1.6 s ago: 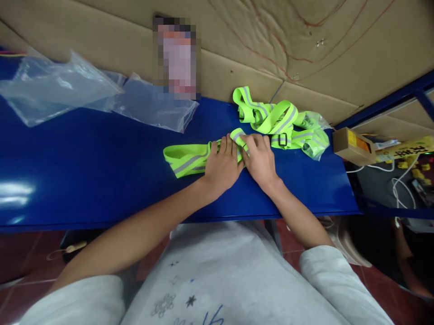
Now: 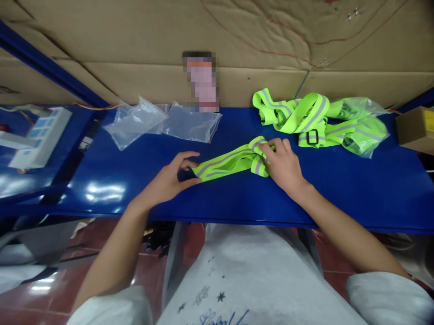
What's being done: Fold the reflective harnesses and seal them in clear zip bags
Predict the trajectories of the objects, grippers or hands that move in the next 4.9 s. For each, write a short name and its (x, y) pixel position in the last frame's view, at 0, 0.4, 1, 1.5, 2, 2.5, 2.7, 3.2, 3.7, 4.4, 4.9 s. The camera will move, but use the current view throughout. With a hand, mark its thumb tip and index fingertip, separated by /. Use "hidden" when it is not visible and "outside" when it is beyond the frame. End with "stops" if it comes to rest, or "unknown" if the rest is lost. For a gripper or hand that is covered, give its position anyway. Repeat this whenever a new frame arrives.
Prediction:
neon green reflective harness: (236, 160) (238, 161) (239, 162) (246, 159) (245, 159) (245, 157) (245, 157) (246, 155) (249, 153) (252, 152) (251, 157)
left hand: (201, 178)/(200, 156) (199, 179)/(203, 163) (209, 176)/(211, 163) (218, 183)/(231, 168) (240, 174)/(242, 158) (230, 167)/(228, 168) (237, 177)/(235, 172) (235, 171)/(233, 168) (252, 161)/(256, 152) (244, 163)/(254, 155) (227, 179)/(240, 172)

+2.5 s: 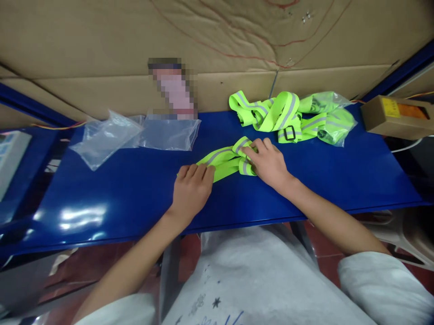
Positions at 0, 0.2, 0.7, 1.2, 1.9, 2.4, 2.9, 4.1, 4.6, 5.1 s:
neon green reflective harness: (227, 161) (228, 161) (228, 159) (231, 156) (234, 154) (233, 159) (237, 163) (233, 168) (236, 170) (241, 173)
left hand: (213, 173)/(212, 174) (222, 182)/(220, 177) (219, 176)/(217, 173) (234, 164)/(238, 154) (227, 166)/(236, 158) (212, 185)/(225, 176) (236, 192)/(239, 174) (245, 200)/(243, 175) (238, 182)/(233, 162) (241, 166)/(237, 144)
right hand: (253, 155)/(242, 149) (255, 155)/(242, 150) (256, 154)/(242, 149) (257, 152)/(246, 146) (258, 151)/(245, 146) (250, 151)/(247, 148) (245, 159)/(246, 143) (239, 166)/(233, 153) (238, 166)/(240, 146) (238, 157)/(238, 144)

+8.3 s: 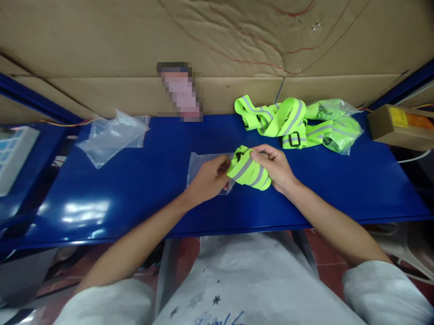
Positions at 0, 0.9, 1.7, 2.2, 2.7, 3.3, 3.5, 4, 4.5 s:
neon green reflective harness: (249, 169) (254, 175) (234, 170) (205, 173) (205, 178) (206, 183) (207, 185) (210, 186) (213, 188)
clear zip bag: (209, 172) (218, 168) (221, 171) (212, 173) (211, 173) (210, 173) (210, 174) (214, 178) (217, 181)
left hand: (234, 169)/(228, 172) (254, 197)/(257, 163) (259, 189)/(257, 161) (250, 181)/(260, 162) unknown
right hand: (251, 152)/(250, 152) (254, 154)/(254, 161) (248, 161)/(237, 146) (234, 198)/(227, 185) (236, 196)/(225, 192) (244, 173)/(247, 171) (242, 173)/(246, 175) (242, 168)/(247, 171) (241, 168)/(246, 172)

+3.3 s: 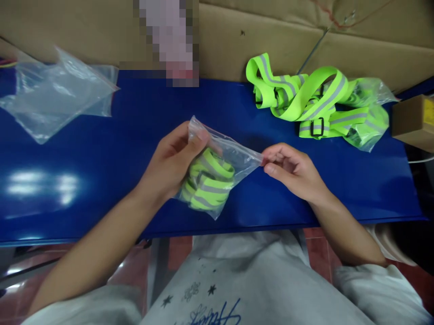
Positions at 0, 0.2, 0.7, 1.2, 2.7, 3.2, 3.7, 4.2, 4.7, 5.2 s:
neon green reflective harness: (207, 181) (210, 183) (213, 184) (217, 185) (225, 198) (224, 193) (225, 193) (229, 196) (230, 198) (230, 202)
clear zip bag: (216, 168) (216, 169) (219, 174) (222, 178) (230, 190) (228, 187) (228, 187) (231, 191) (232, 192) (231, 200)
left hand: (209, 133)/(211, 146) (210, 136)/(211, 144) (210, 133)/(210, 142) (218, 140)/(216, 148) (236, 154)/(237, 160) (228, 148)/(227, 156) (230, 150)/(226, 155) (236, 155)/(236, 159) (236, 159)/(241, 157) (237, 162)/(238, 164)
right hand: (260, 170)/(261, 165) (257, 169)/(259, 170) (255, 161)/(259, 165) (253, 161)/(256, 165) (245, 171)/(250, 173) (249, 168)/(251, 169) (248, 167)/(250, 166) (248, 167)/(250, 168) (248, 168)/(248, 168) (249, 171)/(249, 170)

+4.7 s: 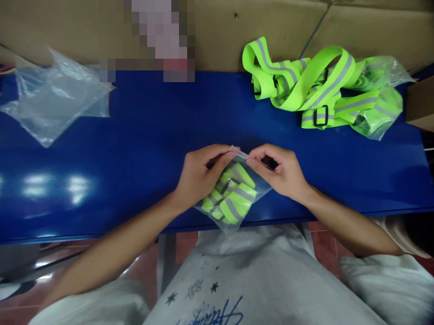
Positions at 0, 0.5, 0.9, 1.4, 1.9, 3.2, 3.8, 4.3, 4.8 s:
neon green reflective harness: (231, 194) (231, 197) (233, 198) (234, 204) (232, 201) (230, 196) (234, 192) (234, 168) outside
clear zip bag: (233, 188) (233, 195) (234, 197) (235, 201) (234, 202) (231, 193) (236, 184) (233, 159) outside
left hand: (236, 154)/(240, 152) (236, 157)/(238, 158) (240, 159)/(241, 158) (242, 165)/(241, 165) (240, 167)/(238, 165) (220, 159)/(217, 168) (216, 148)/(218, 161) (184, 110)/(212, 113) (323, 160)/(353, 138)
right hand: (248, 162)/(248, 163) (249, 166)/(249, 164) (249, 166)/(246, 165) (248, 168)/(248, 172) (250, 167)/(248, 168) (261, 160)/(260, 164) (258, 186)/(241, 157) (250, 188)/(240, 148) outside

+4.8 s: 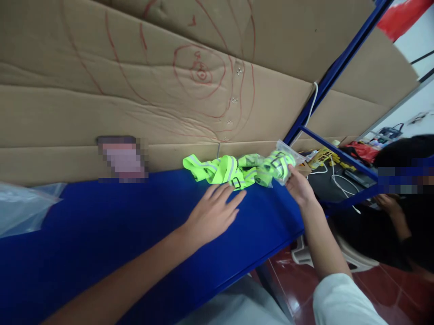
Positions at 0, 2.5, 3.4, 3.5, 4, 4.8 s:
neon green reflective harness: (280, 165) (257, 162) stops
clear zip bag: (283, 162) (258, 161) stops
neon green reflective harness: (214, 170) (186, 204) (188, 208) (188, 209) (187, 209) (189, 216)
left hand: (236, 209)/(244, 192) (194, 234)/(205, 224) (184, 219)/(187, 204) (184, 222)/(189, 203) (184, 224)/(189, 205) (170, 221)/(184, 213)
right hand: (285, 164)/(281, 165) (245, 231)/(247, 218) (212, 206)/(217, 209) (216, 199)/(213, 199) (215, 201)/(221, 211) (204, 217)/(202, 190)

